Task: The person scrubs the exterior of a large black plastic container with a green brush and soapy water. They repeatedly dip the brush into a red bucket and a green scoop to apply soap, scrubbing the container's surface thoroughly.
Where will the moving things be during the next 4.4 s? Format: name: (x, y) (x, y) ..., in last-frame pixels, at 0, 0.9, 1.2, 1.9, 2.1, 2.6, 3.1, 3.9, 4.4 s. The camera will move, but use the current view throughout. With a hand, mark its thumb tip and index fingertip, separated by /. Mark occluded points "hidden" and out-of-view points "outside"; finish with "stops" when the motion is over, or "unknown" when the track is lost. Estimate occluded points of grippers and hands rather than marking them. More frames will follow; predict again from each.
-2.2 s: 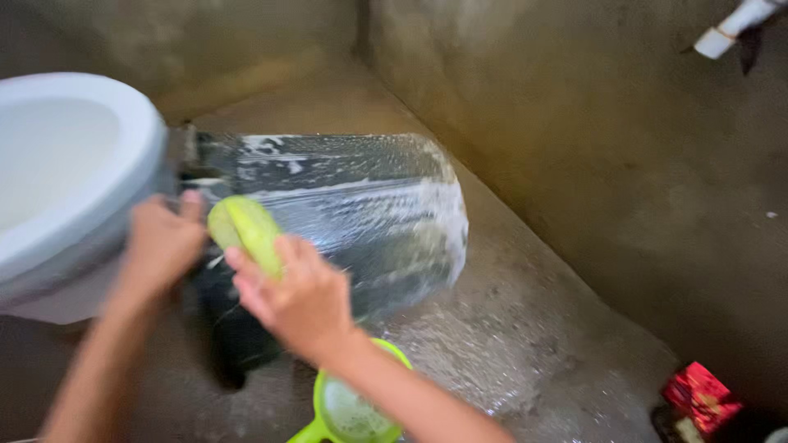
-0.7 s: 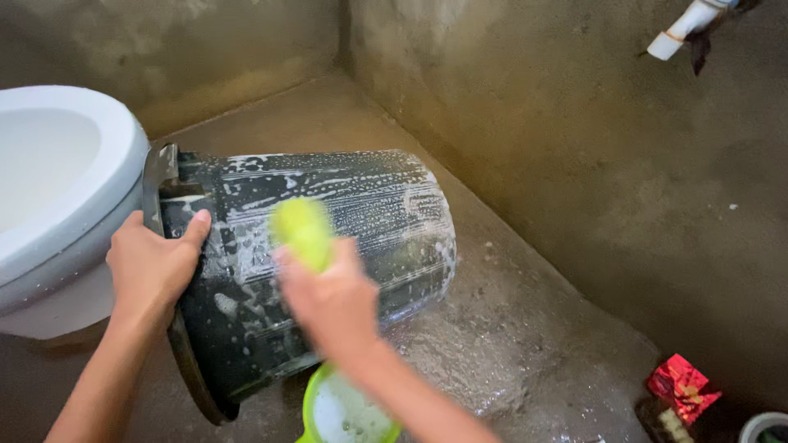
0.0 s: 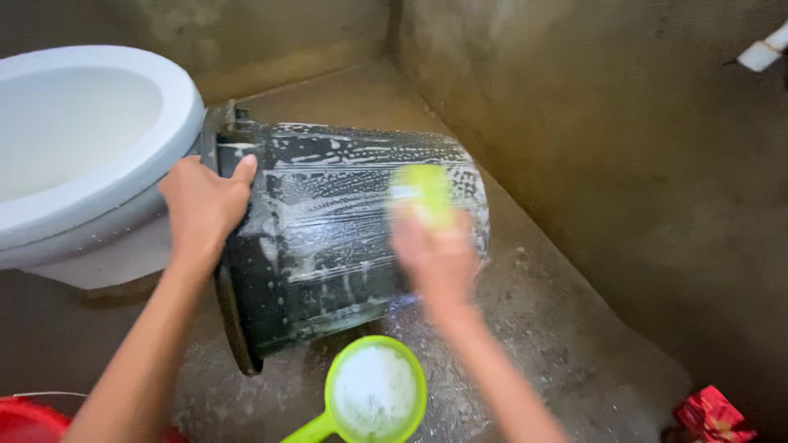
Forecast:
green scrub brush: (422, 203) (411, 229) (367, 229) (444, 212) (399, 221) (390, 230) (362, 235) (470, 205) (472, 207)
left hand: (252, 163)/(203, 173) (246, 149)/(207, 169) (249, 149)/(209, 169) (255, 143)/(218, 163) (256, 144)/(217, 161) (254, 144)/(215, 164) (252, 144)/(214, 163) (252, 145)/(212, 158) (251, 148)/(205, 161)
right hand: (391, 239)/(394, 215) (397, 253)/(406, 236) (356, 265)/(357, 247) (419, 227)/(458, 182) (377, 243)/(412, 203) (374, 250)/(409, 219) (353, 263)/(379, 233) (440, 212)/(481, 173) (443, 212)/(485, 180)

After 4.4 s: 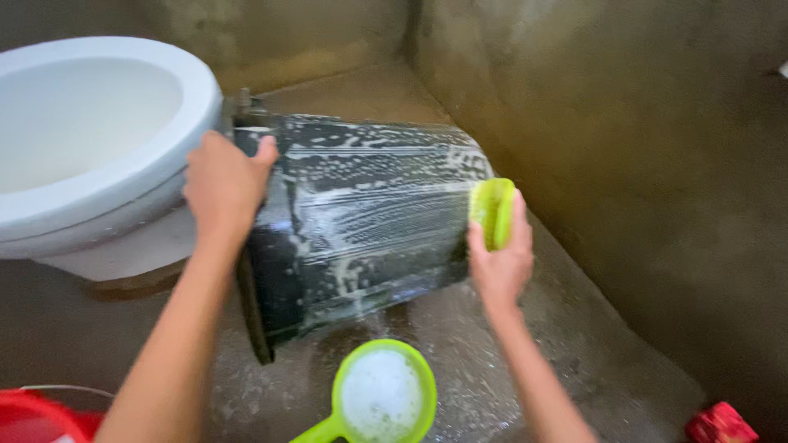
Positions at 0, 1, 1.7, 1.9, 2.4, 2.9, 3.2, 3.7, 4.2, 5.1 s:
large black plastic container: (359, 217) (355, 225) (371, 221) (369, 223) (363, 229) (366, 238) (364, 237) (373, 241) (376, 233) (376, 228)
green scrub brush: (492, 214) (491, 208) (382, 184) (348, 212) (346, 185) (344, 197) (449, 231) (354, 407) (373, 391) (338, 227)
left hand: (269, 144)/(222, 155) (268, 148)/(217, 160) (230, 132)/(242, 157) (226, 129)/(239, 152) (230, 160)/(244, 190) (240, 196)/(249, 222) (201, 119)/(251, 153) (280, 165)/(259, 172) (293, 210)/(261, 196) (259, 179)/(268, 198)
right hand: (462, 218)/(508, 187) (456, 217)/(499, 193) (366, 214)/(404, 171) (338, 241)/(377, 192) (344, 215)/(376, 171) (338, 217)/(381, 165) (439, 255)/(471, 212) (369, 394)/(380, 347) (391, 429)/(394, 390) (329, 247)/(323, 211)

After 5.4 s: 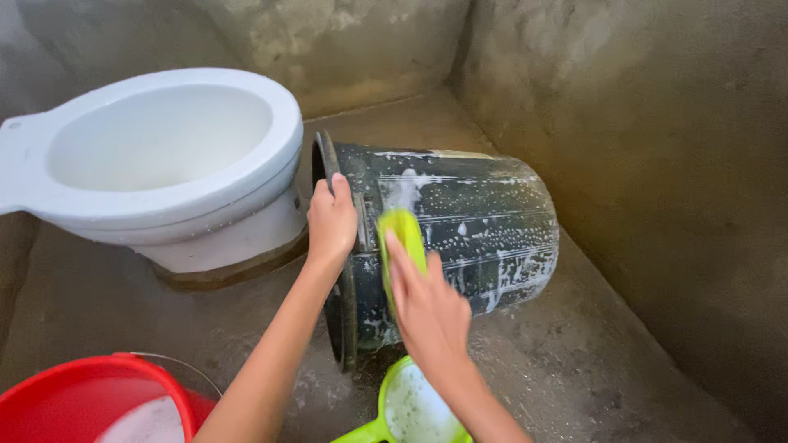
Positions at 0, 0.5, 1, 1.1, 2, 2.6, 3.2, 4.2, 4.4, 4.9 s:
large black plastic container: (435, 237) (445, 230) (441, 226) (434, 216) (433, 216) (437, 214) (434, 221) (436, 227) (437, 229) (422, 237)
green scrub brush: (403, 256) (409, 247) (380, 219) (368, 168) (382, 177) (374, 142) (383, 219) (430, 194) (446, 204) (461, 239)
left hand: (339, 176)/(342, 189) (340, 158)/(358, 174) (339, 146)/(350, 163) (342, 145)/(351, 165) (342, 142)/(351, 159) (344, 149)/(350, 163) (340, 148)/(346, 162) (340, 141)/(334, 159) (355, 157)/(333, 173) (336, 181)/(335, 198)
right hand: (392, 253)/(387, 219) (407, 244)/(406, 214) (350, 218)/(355, 171) (355, 191)/(358, 153) (375, 196)/(367, 157) (376, 162)/(366, 117) (387, 224)/(374, 170) (415, 205)/(428, 169) (443, 219)/(454, 191) (454, 257)/(466, 227)

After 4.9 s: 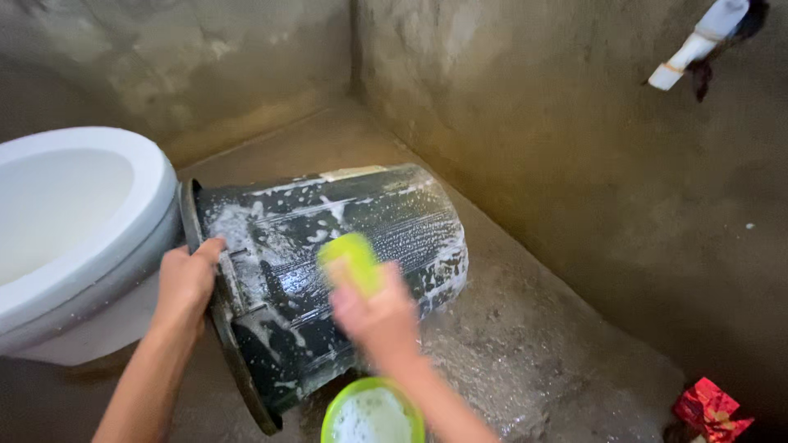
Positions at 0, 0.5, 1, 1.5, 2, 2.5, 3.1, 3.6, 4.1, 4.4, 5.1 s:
green scrub brush: (352, 268) (343, 288) (391, 266) (303, 221) (325, 255) (308, 252) (361, 227) (421, 253) (292, 280) (320, 265) (395, 222)
left hand: (220, 237)/(227, 252) (217, 233)/(220, 242) (214, 228)/(221, 232) (230, 251)/(236, 258) (227, 258)/(231, 268) (224, 257)/(226, 263) (232, 258)/(232, 262) (215, 244)/(229, 245) (235, 258)/(234, 271) (210, 231)/(196, 241) (210, 220)/(194, 235)
right hand: (349, 288)/(353, 256) (347, 300)/(356, 269) (383, 285)/(391, 261) (308, 239)/(320, 223) (337, 270)/(334, 257) (316, 269)/(340, 246) (352, 251)/(381, 238) (400, 257)/(425, 245) (277, 305)/(298, 256) (318, 294)/(347, 251) (380, 240)/(400, 224)

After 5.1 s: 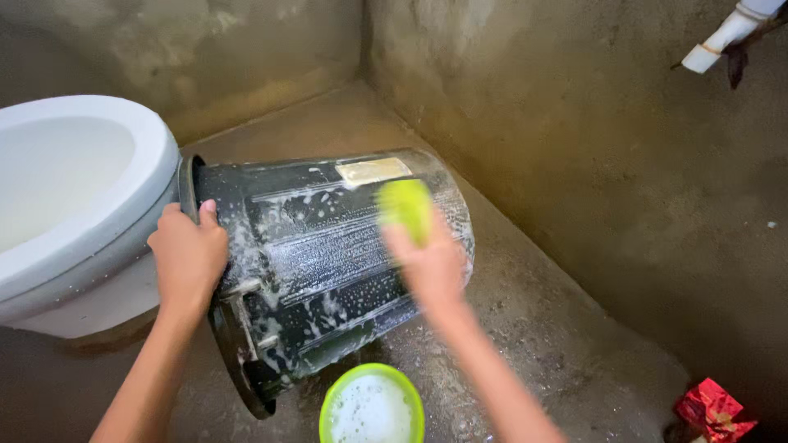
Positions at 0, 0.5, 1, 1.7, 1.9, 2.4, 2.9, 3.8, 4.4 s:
green scrub brush: (405, 215) (259, 221) (286, 242) (382, 194) (429, 183) (455, 196) (444, 220) (310, 212) (365, 188)
right hand: (389, 233)/(410, 217) (271, 235)/(298, 207) (293, 251)/(327, 222) (360, 216)/(395, 203) (404, 189)/(434, 188) (424, 189)/(454, 188) (419, 215)/(452, 206) (307, 233)/(341, 211) (349, 210)/(377, 200)

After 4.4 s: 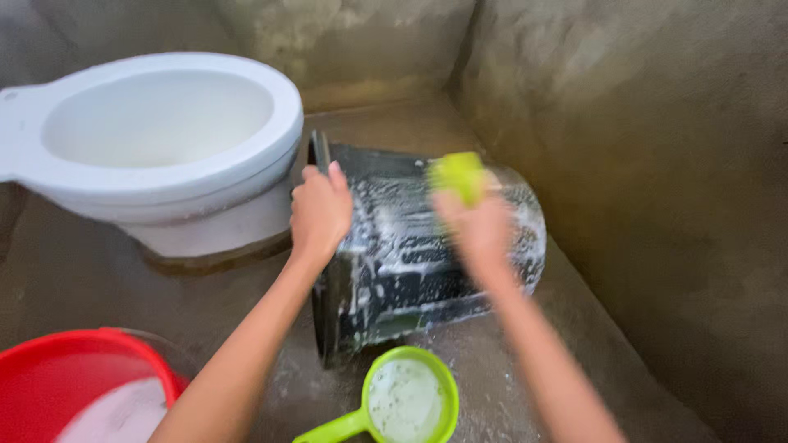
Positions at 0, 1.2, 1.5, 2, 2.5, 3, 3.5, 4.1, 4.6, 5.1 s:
large black plastic container: (425, 240) (418, 241) (426, 241) (418, 252) (428, 236) (424, 240) (425, 238) (417, 223) (422, 216) (418, 228)
green scrub brush: (458, 183) (524, 179) (398, 181) (448, 209) (381, 418) (394, 411) (353, 234) (349, 216) (365, 202) (444, 186)
left hand: (332, 167)/(319, 184) (329, 177)/(318, 193) (337, 189)/(325, 202) (338, 192)/(329, 213) (337, 242)/(326, 247) (308, 185)/(321, 213) (313, 196)/(326, 219) (312, 177)/(327, 203) (311, 167)/(321, 194) (323, 177)/(313, 199)
right hand: (440, 199)/(464, 197) (491, 170)/(515, 177) (401, 197)/(425, 185) (442, 214)/(464, 200) (410, 423)/(394, 389) (388, 422)/(397, 378) (346, 255)/(355, 208) (358, 248)/(337, 216) (357, 234)/(354, 198) (422, 216)/(430, 193)

